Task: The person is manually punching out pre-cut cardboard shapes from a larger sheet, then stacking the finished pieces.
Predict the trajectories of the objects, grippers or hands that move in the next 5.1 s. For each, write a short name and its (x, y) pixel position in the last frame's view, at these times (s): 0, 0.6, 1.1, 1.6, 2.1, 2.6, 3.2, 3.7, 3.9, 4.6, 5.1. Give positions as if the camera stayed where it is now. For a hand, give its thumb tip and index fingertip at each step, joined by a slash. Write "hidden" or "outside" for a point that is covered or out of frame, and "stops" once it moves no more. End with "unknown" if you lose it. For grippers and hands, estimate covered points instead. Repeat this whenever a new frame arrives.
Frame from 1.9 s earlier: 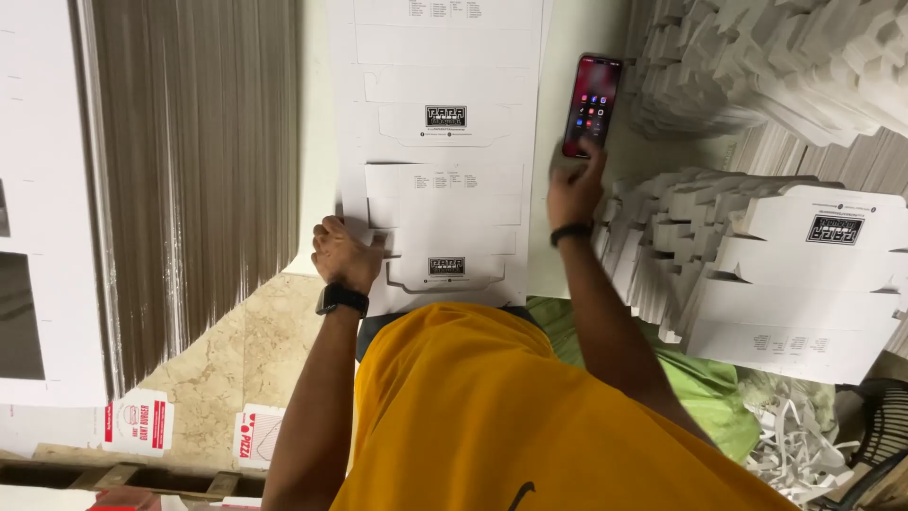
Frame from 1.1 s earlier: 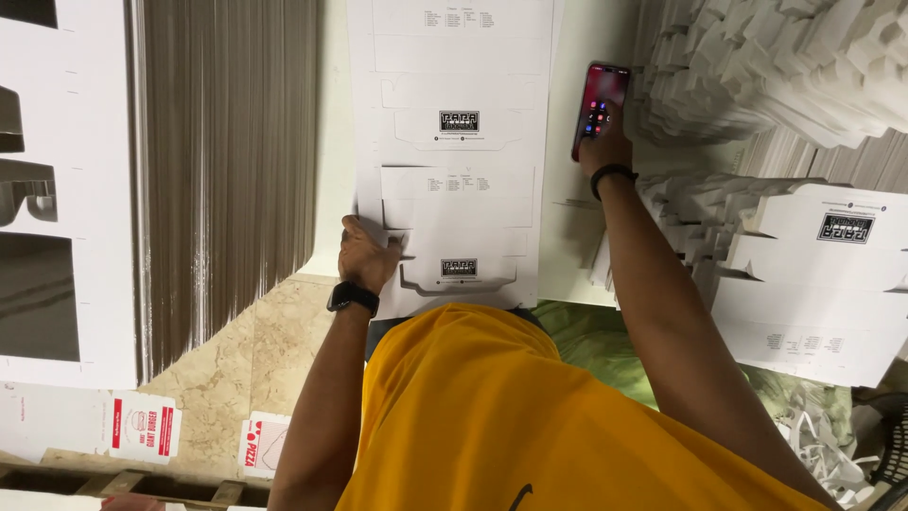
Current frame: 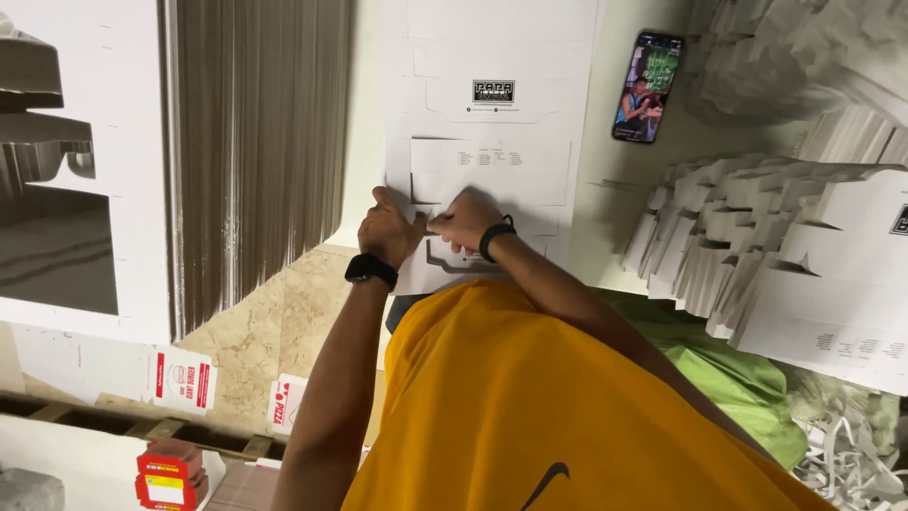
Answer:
bundle of white printed box blanks: (487, 200) (488, 200) (491, 201) (486, 199) (482, 198) (484, 201) (487, 195) (483, 195) (482, 197) (485, 184) (487, 168)
left hand: (421, 217)/(386, 200) (428, 224)/(394, 206) (427, 219)/(406, 216) (427, 224)/(400, 209) (420, 218)/(384, 214) (421, 220)/(382, 213) (434, 222)/(406, 212) (422, 219)/(389, 216) (424, 218)/(381, 206) (431, 225)/(400, 213) (423, 214)/(401, 214)

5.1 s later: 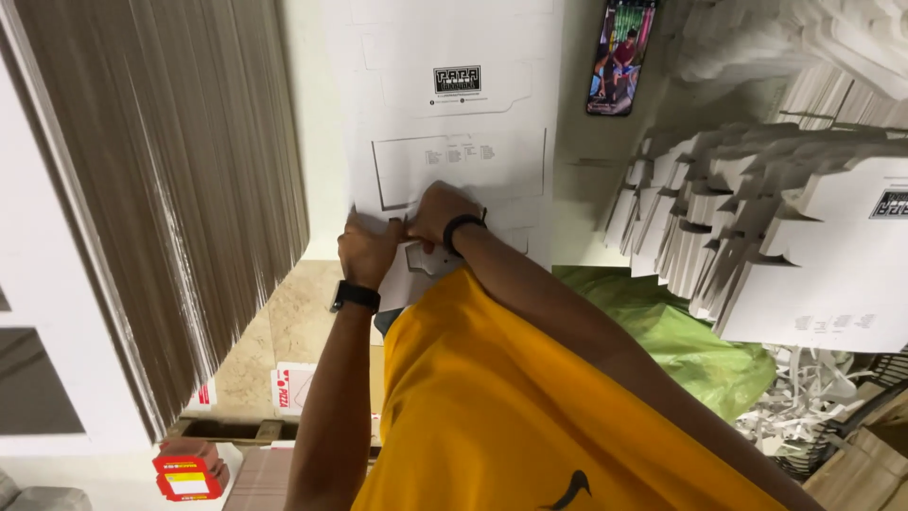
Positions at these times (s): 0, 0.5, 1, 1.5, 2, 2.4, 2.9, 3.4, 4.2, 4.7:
stack of white die-cut cardboard sheets: (453, 114) (476, 88) (455, 118) (456, 122) (445, 132) stops
bundle of white printed box blanks: (461, 196) (483, 173) (461, 224) (466, 251) (466, 251) (457, 236) (454, 235) (447, 241) (447, 235) (445, 232)
left hand: (398, 223)/(374, 223) (427, 223)/(393, 212) (396, 223)/(365, 217) (393, 226)/(365, 219) (392, 235)/(345, 195) (521, 197)/(449, 123) (521, 195)/(455, 122) (520, 199)/(448, 122) (517, 242)/(489, 158) (516, 242)/(491, 158)
right hand: (404, 231)/(424, 246) (417, 195)/(436, 203) (428, 228)/(440, 239) (539, 220)/(548, 218) (517, 225)/(520, 240) (505, 228)/(521, 238) (506, 227)/(531, 220) (527, 202)/(539, 196) (566, 200)/(571, 187) (593, 116)/(611, 80)

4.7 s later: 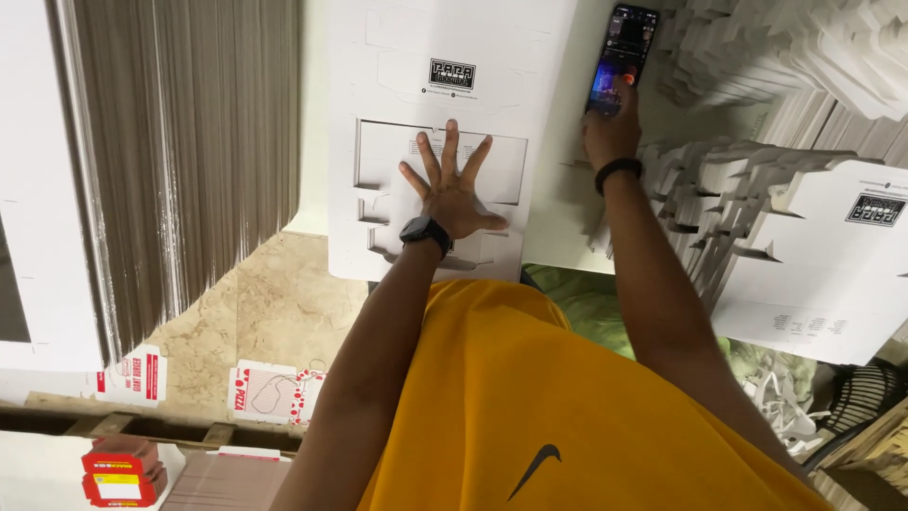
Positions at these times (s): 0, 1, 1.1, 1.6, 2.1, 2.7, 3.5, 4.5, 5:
bundle of white printed box blanks: (438, 197) (439, 207) (438, 208) (420, 205) (416, 198) (410, 197) (423, 190) (430, 192) (430, 187)
left hand: (506, 227)/(489, 138) (508, 232)/(475, 140) (509, 232)/(477, 141) (496, 236)/(467, 144) (491, 237)/(465, 142) (457, 260)/(476, 158) (454, 255)/(477, 151) (489, 234)/(457, 140) (485, 225)/(462, 141)
right hand: (591, 113)/(610, 81) (509, 216)/(518, 220) (509, 214)/(519, 217) (497, 233)/(508, 230) (489, 238)/(499, 241) (466, 247)/(475, 258) (471, 250)/(474, 261) (484, 211)/(498, 235) (488, 215)/(502, 247)

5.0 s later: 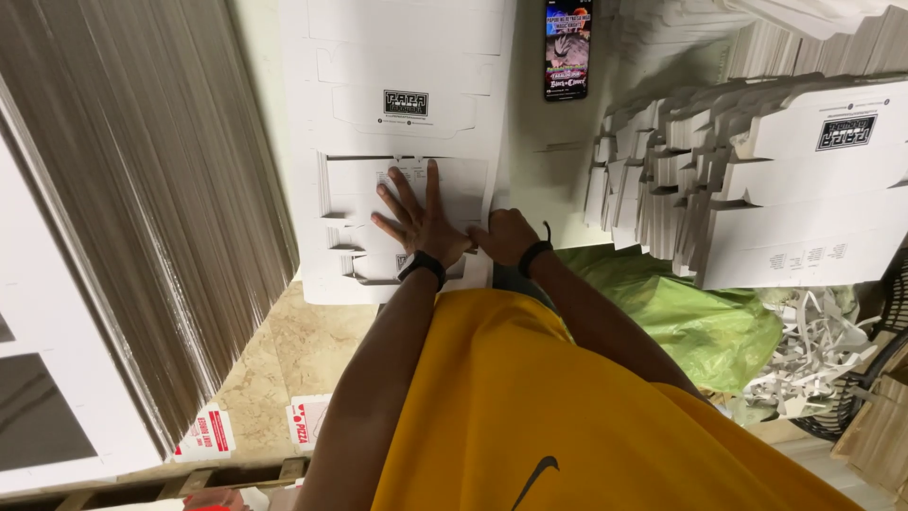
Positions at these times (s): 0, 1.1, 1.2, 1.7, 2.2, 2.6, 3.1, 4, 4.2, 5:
left hand: (472, 236)/(430, 164) (467, 237)/(428, 165) (467, 235)/(427, 164) (469, 239)/(426, 163) (469, 236)/(425, 165) (468, 232)/(424, 165) (465, 203)/(422, 162) (459, 216)/(422, 161) (459, 216)/(423, 161) (441, 214)/(414, 161)
right hand: (473, 224)/(494, 250) (469, 233)/(493, 245) (467, 231)/(492, 243) (466, 230)/(493, 243) (464, 230)/(489, 240) (467, 227)/(482, 249) (462, 214)/(477, 224) (493, 199)/(481, 205) (502, 195)/(493, 194) (487, 244)/(494, 238)

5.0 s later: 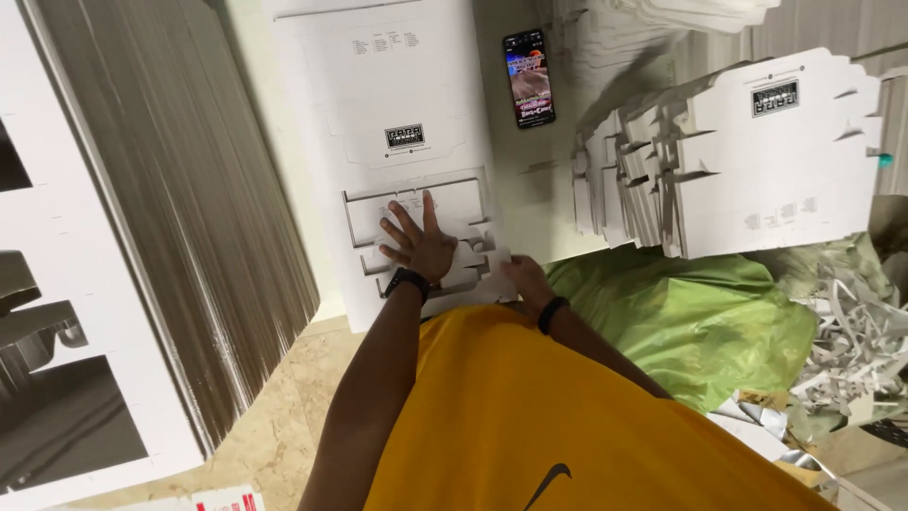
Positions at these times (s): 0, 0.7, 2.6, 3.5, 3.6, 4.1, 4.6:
stack of white die-cut cardboard sheets: (407, 168) (406, 165) (413, 161) (418, 165) (419, 168) (433, 176) (649, 190)
bundle of white printed box blanks: (421, 244) (434, 237) (900, 337) (784, 176) stops
left hand: (451, 239)/(421, 195) (439, 313)/(434, 287) (428, 313)/(431, 289) (437, 320)/(427, 303) (433, 324)/(427, 305) (451, 294)/(442, 269) (661, 293)/(663, 187)
right hand: (498, 263)/(504, 259) (557, 262)/(523, 274) outside (664, 293)/(657, 285) (620, 323)/(618, 312) (574, 331)/(575, 324) (569, 302)/(565, 290)

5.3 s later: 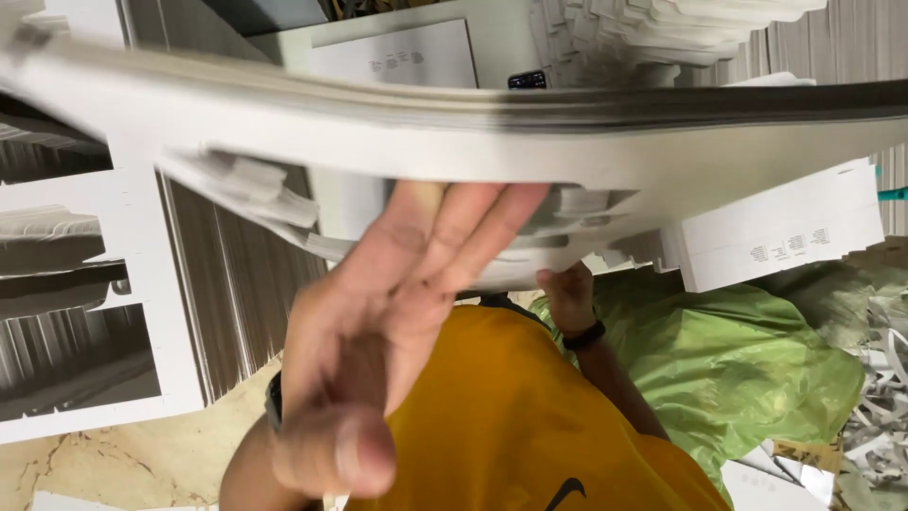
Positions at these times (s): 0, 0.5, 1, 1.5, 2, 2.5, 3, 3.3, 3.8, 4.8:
stack of white die-cut cardboard sheets: (475, 227) (411, 194) (426, 206) (428, 193) (426, 197) (426, 189) (424, 196) (426, 196) (423, 196) (419, 201)
left hand: (378, 473)/(413, 197) (362, 97)/(376, 89) (463, 245)/(490, 225) (398, 484)/(431, 480) (370, 394)/(393, 391) (288, 346)/(302, 341) (313, 292)/(320, 284) (367, 292)/(375, 275) (399, 265)/(399, 246) (380, 335)/(362, 304)
right hand: (542, 269)/(544, 262) (488, 236)/(502, 251) (502, 251)/(504, 247) (493, 234)/(505, 244) (494, 234)/(511, 236) (488, 232)/(508, 236) (487, 238)/(506, 241) (489, 239)/(508, 240) (488, 241)/(503, 242) (498, 309)/(522, 271)

